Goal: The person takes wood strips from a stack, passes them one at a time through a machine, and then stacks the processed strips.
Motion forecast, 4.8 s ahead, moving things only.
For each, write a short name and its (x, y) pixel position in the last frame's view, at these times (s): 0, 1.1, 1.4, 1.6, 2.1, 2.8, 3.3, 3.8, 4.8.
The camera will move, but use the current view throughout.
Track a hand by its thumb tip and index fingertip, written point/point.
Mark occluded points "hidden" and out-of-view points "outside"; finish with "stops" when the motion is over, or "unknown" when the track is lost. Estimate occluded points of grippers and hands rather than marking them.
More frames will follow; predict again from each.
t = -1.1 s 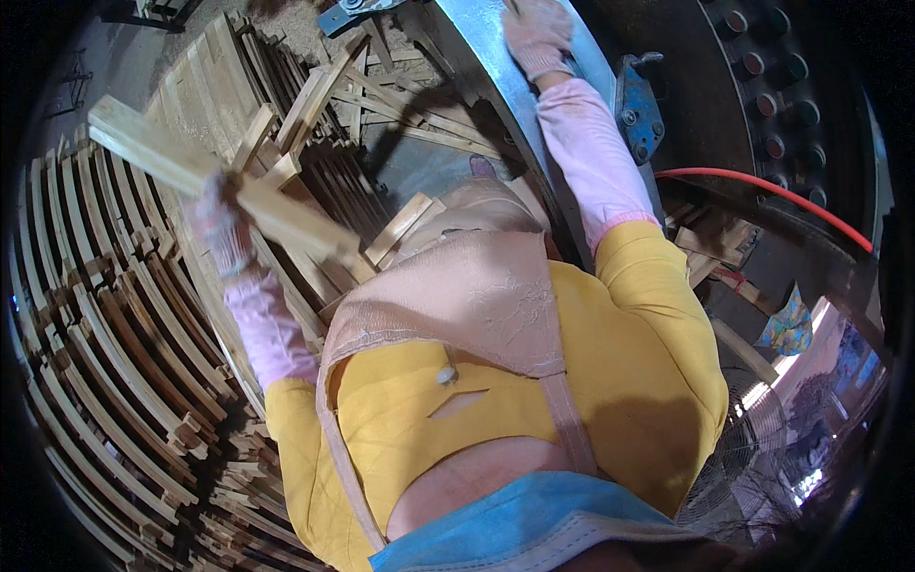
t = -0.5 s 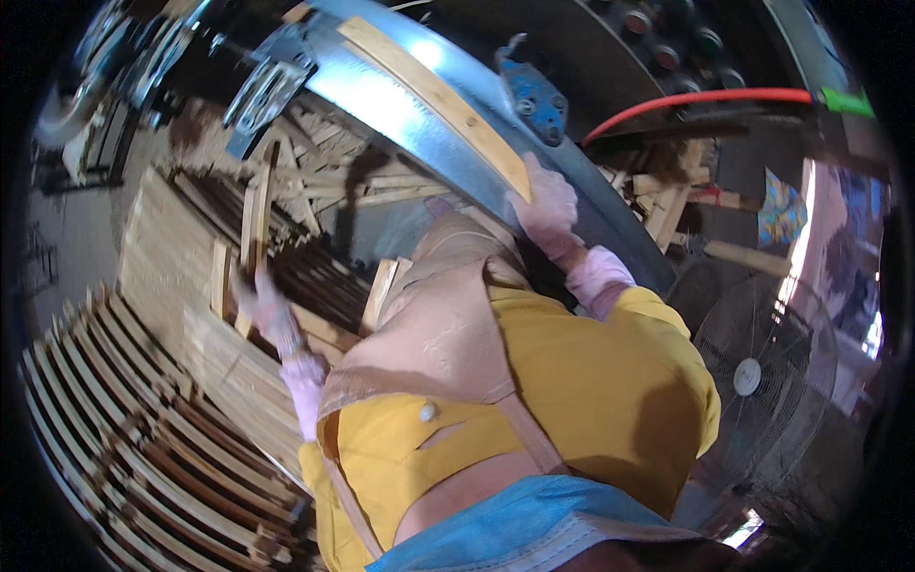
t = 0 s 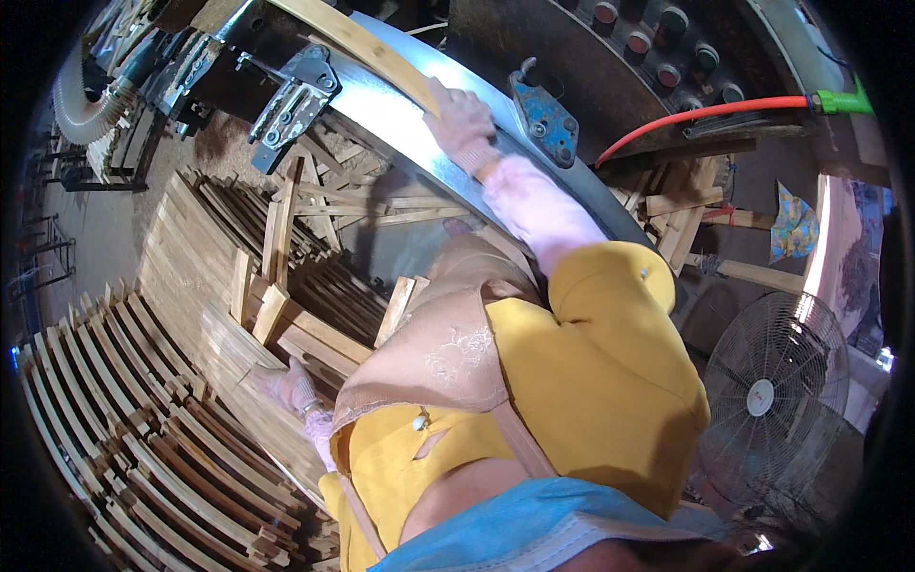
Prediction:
curved wood strip: (365, 50) (326, 63) hidden hidden hidden hidden hidden hidden hidden
curved wood strip: hidden (223, 222) (417, 127) (406, 97) (342, 52) hidden hidden hidden hidden
curved wood strip: hidden (225, 214) (434, 111) (431, 59) (380, 49) (358, 47) hidden hidden hidden
curved wood strip: hidden hidden hidden hidden hidden (211, 310) (398, 120) (351, 57) hidden
curved wood strip: hidden hidden hidden hidden hidden (201, 346) (393, 120) (333, 10) (352, 63)
left hand: (292, 361)/(251, 367) (236, 216)/(245, 206) (303, 233)/(284, 225) (314, 283)/(307, 274) (280, 347)/(254, 347) (228, 326)/(209, 334) (317, 209)/(295, 197) (289, 263)/(278, 256) (214, 308)/(205, 306)
right hand: (427, 119)/(436, 83) (350, 259)/(313, 212) (516, 212)/(518, 176) (500, 165)/(505, 129) (460, 125)/(466, 90) (400, 84)/(394, 64) (502, 214)/(505, 164) (409, 72)/(418, 42) (383, 99)/(385, 86)

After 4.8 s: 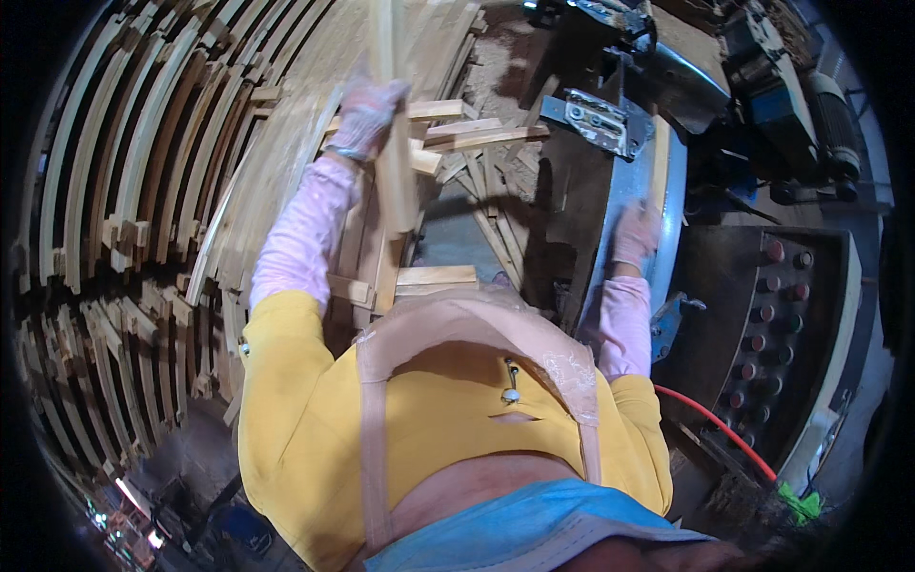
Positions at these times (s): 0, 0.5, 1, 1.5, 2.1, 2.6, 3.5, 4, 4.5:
curved wood strip: (658, 169) (662, 128) hidden hidden hidden hidden hidden hidden hidden
curved wood strip: (386, 114) (642, 229) (654, 130) (654, 130) hidden hidden hidden hidden hidden
curved wood strip: (396, 107) (648, 252) (691, 135) (637, 249) (658, 160) hidden hidden hidden hidden
curved wood strip: hidden (297, 157) (297, 157) (296, 153) (471, 103) (642, 235) (657, 122) hidden hidden
curved wood strip: hidden (309, 159) (309, 159) (308, 152) (480, 103) (653, 244) (641, 255) (657, 167) hidden
pale wood strip: (422, 160) (422, 160) (422, 160) (422, 160) (422, 160) (422, 160) (399, 127) (293, 53) (621, 213)
pale wood strip: (429, 110) (429, 110) (429, 110) (429, 110) (429, 110) (429, 110) (405, 111) (304, 45) (629, 213)
left hand: (402, 95)/(394, 83) (527, 182)/(520, 159) (485, 162)/(477, 140) (298, 205)/(283, 173) (492, 90)/(481, 79) (462, 204)/(456, 180) (400, 151)/(406, 101) (287, 14)/(295, 9) (565, 170)/(548, 121)
right hand: (630, 199)/(638, 196) (593, 343)/(624, 332) (644, 209)/(670, 204) (609, 334)/(627, 327) (544, 192)/(569, 153) (609, 328)/(642, 323) (608, 341)/(636, 339) (607, 173)/(616, 170) (580, 333)/(622, 322)

